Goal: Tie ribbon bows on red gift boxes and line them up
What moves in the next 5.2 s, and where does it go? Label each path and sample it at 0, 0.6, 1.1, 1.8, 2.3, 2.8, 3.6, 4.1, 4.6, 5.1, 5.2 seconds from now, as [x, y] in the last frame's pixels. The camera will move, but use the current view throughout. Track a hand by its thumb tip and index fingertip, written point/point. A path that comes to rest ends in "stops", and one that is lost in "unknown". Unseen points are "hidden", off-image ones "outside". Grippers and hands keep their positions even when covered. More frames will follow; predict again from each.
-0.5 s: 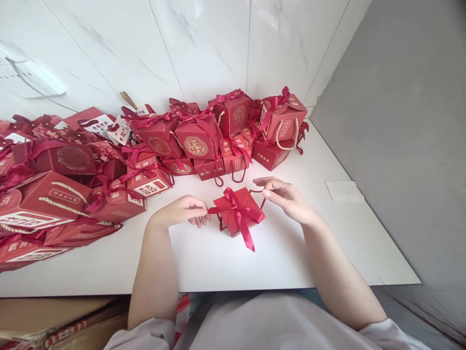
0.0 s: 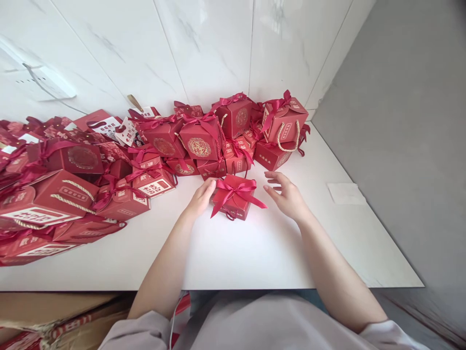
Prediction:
red gift box with ribbon bow: [234, 197] [236, 199] [236, 200] [237, 199] [240, 212] [242, 212] [242, 214] [243, 215] stops
left hand: [216, 181]/[222, 185] [221, 183]/[219, 191] [223, 186]/[219, 193] [220, 195]/[220, 222] [222, 207]/[218, 221] [234, 210]/[226, 218] [234, 214]/[218, 219] [233, 214]/[215, 219] [222, 248]/[210, 246] [230, 203]/[228, 204] [231, 207]/[226, 209]
right hand: [264, 185]/[264, 175] [250, 204]/[253, 213] [256, 210]/[256, 218] [255, 194]/[257, 198] [254, 197]/[257, 210] [252, 202]/[260, 215] [254, 199]/[260, 212] [255, 202]/[263, 214] [260, 192]/[259, 212] [261, 189]/[262, 210] [260, 189]/[262, 210]

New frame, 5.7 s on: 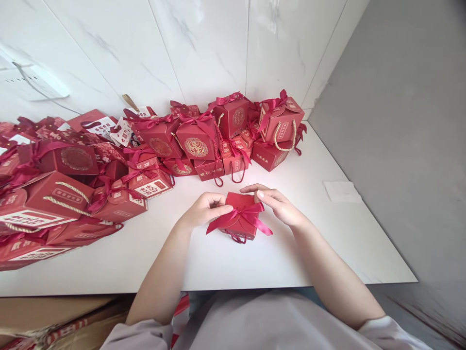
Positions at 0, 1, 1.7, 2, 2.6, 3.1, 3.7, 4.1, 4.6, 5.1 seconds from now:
red gift box with ribbon bow: [240, 216] [243, 220] [243, 221] [242, 221] [243, 223] [241, 225] stops
left hand: [234, 208]/[214, 211] [230, 199]/[221, 215] [241, 232]/[223, 216] [239, 232]/[224, 216] [236, 218]/[226, 215] [238, 231]/[228, 214] [234, 238]/[228, 215] [236, 221]/[231, 224] [236, 213]/[222, 226] [238, 217]/[224, 220]
right hand: [256, 191]/[256, 212] [254, 192]/[261, 215] [252, 193]/[248, 213] [252, 193]/[252, 213] [254, 192]/[260, 213] [252, 195]/[261, 215] [252, 196]/[261, 214] [253, 197]/[259, 216] [250, 203]/[248, 218] [250, 207]/[249, 222]

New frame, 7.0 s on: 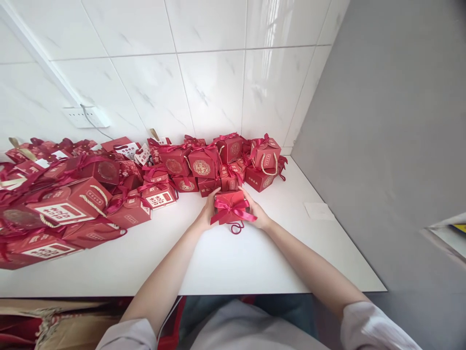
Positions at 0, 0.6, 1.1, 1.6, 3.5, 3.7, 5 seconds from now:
red gift box with ribbon bow: [231, 207] [236, 199] [231, 200] [233, 200] stops

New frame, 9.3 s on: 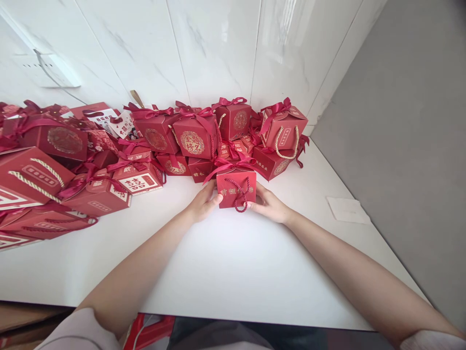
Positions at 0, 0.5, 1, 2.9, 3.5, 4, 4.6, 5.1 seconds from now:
red gift box with ribbon bow: [237, 188] [237, 188] [237, 187] [250, 185] [229, 185] [230, 189] [222, 177] [227, 178]
left hand: [223, 195]/[228, 182] [223, 195]/[227, 182] [222, 195]/[226, 183] [206, 184]/[224, 176] [209, 185]/[218, 192] [202, 181]/[221, 181] [194, 177]/[231, 184] [197, 177]/[234, 188]
right hand: [244, 205]/[239, 180] [245, 205]/[239, 179] [246, 205]/[240, 178] [249, 207]/[263, 164] [252, 207]/[251, 170] [248, 212]/[246, 172] [254, 194]/[234, 201] [252, 194]/[239, 203]

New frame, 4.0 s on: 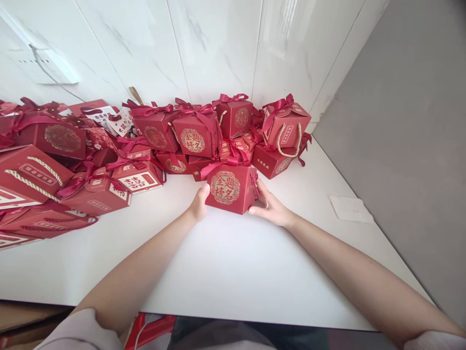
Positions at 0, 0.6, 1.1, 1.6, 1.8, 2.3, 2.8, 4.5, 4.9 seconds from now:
red gift box with ribbon bow: [231, 188] [223, 176] [228, 177] [234, 181] [235, 182] [237, 181] [237, 181] [240, 180] [234, 180]
left hand: [202, 179]/[221, 180] [195, 175]/[232, 183] [198, 175]/[235, 187] [206, 175]/[239, 195] [203, 175]/[240, 198] [205, 175]/[238, 202] [207, 175]/[236, 203] [219, 193]/[237, 188] [234, 205]/[219, 177]
right hand: [249, 211]/[247, 170] [255, 193]/[235, 200] [254, 193]/[240, 202] [253, 205]/[257, 170] [252, 205]/[258, 169] [252, 198]/[258, 169] [253, 197]/[257, 171] [259, 202]/[258, 169] [252, 197]/[255, 167]

